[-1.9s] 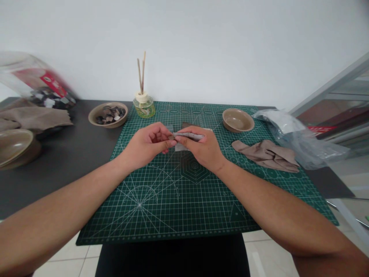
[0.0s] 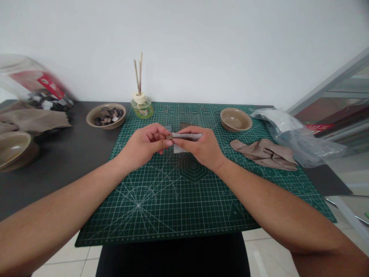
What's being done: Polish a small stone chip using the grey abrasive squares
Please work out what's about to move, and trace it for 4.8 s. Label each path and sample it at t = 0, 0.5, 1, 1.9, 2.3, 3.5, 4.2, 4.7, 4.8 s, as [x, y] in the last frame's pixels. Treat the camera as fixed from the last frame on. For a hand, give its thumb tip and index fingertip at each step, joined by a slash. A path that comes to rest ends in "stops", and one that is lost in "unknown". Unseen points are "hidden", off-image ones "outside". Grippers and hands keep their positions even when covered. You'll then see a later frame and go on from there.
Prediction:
left hand: [175, 145]/[169, 139] [175, 144]/[169, 139] [175, 145]/[169, 140] [174, 144]/[170, 139] [171, 138]/[169, 131] [175, 144]/[169, 133] [174, 144]/[170, 138] stops
right hand: [171, 141]/[174, 140] [171, 142]/[174, 139] [172, 142]/[173, 139] [173, 141]/[174, 139] [175, 134]/[175, 135] [172, 139]/[172, 137] stops

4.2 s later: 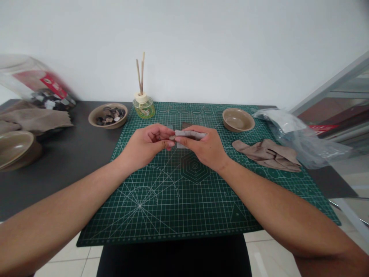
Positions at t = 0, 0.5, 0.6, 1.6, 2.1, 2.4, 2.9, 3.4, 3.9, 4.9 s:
folded grey abrasive square: [188, 135] [187, 136] [187, 135] [188, 136] [188, 133] [186, 132] [184, 134] [180, 137] stops
right hand: [174, 138]/[177, 139] [173, 141]/[174, 138] [173, 141]/[175, 139] [174, 140]/[177, 142] [180, 135]/[178, 136] [185, 133]/[182, 131] [179, 135]/[169, 132] [177, 139]/[166, 132] [176, 142]/[161, 133] [178, 140]/[165, 128]

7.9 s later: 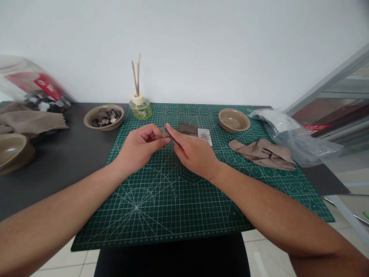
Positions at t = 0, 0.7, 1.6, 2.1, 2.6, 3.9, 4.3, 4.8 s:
left hand: [171, 140]/[161, 143] [172, 142]/[160, 138] [171, 141]/[159, 138] [173, 137]/[162, 136] [173, 144]/[165, 140] [169, 141]/[162, 137] stops

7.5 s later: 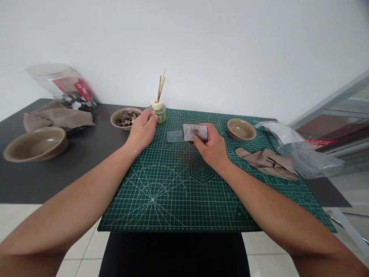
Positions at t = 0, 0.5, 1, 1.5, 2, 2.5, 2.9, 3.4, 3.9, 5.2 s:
folded grey abrasive square: [195, 132] [181, 132] [150, 127] [150, 139] [152, 140] [149, 137] stops
left hand: [155, 117]/[155, 123] [150, 111]/[148, 121] [132, 103]/[138, 115] [142, 114]/[144, 115] [144, 114]/[139, 110] [153, 114]/[151, 109] [152, 116]/[150, 111] [155, 115]/[154, 111] [154, 113]/[153, 113] [157, 115]/[156, 116]
right hand: [194, 137]/[197, 129] [185, 138]/[185, 134] [161, 131]/[157, 131] [154, 144]/[156, 142] [151, 146]/[155, 140] [162, 108]/[167, 97] [151, 98]/[157, 95] [150, 93]/[153, 98] [150, 93]/[155, 99] [155, 91]/[159, 94]

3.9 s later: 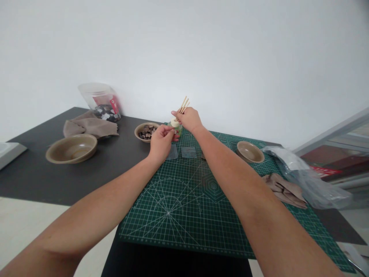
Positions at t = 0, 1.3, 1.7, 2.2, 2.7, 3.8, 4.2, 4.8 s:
bunch of wooden reed sticks: [183, 107] [187, 108] [188, 105] [192, 99] [202, 99] [228, 152] stops
left hand: [174, 130]/[174, 130] [176, 132]/[176, 132] [177, 133]/[176, 132] [177, 133]/[176, 133] [178, 134]/[177, 132] [198, 160]/[194, 153] stops
right hand: [172, 112]/[175, 118] [177, 111]/[179, 114] [177, 112]/[182, 110] [182, 100]/[187, 103] [192, 94]/[196, 100] [229, 144]/[229, 150] stops

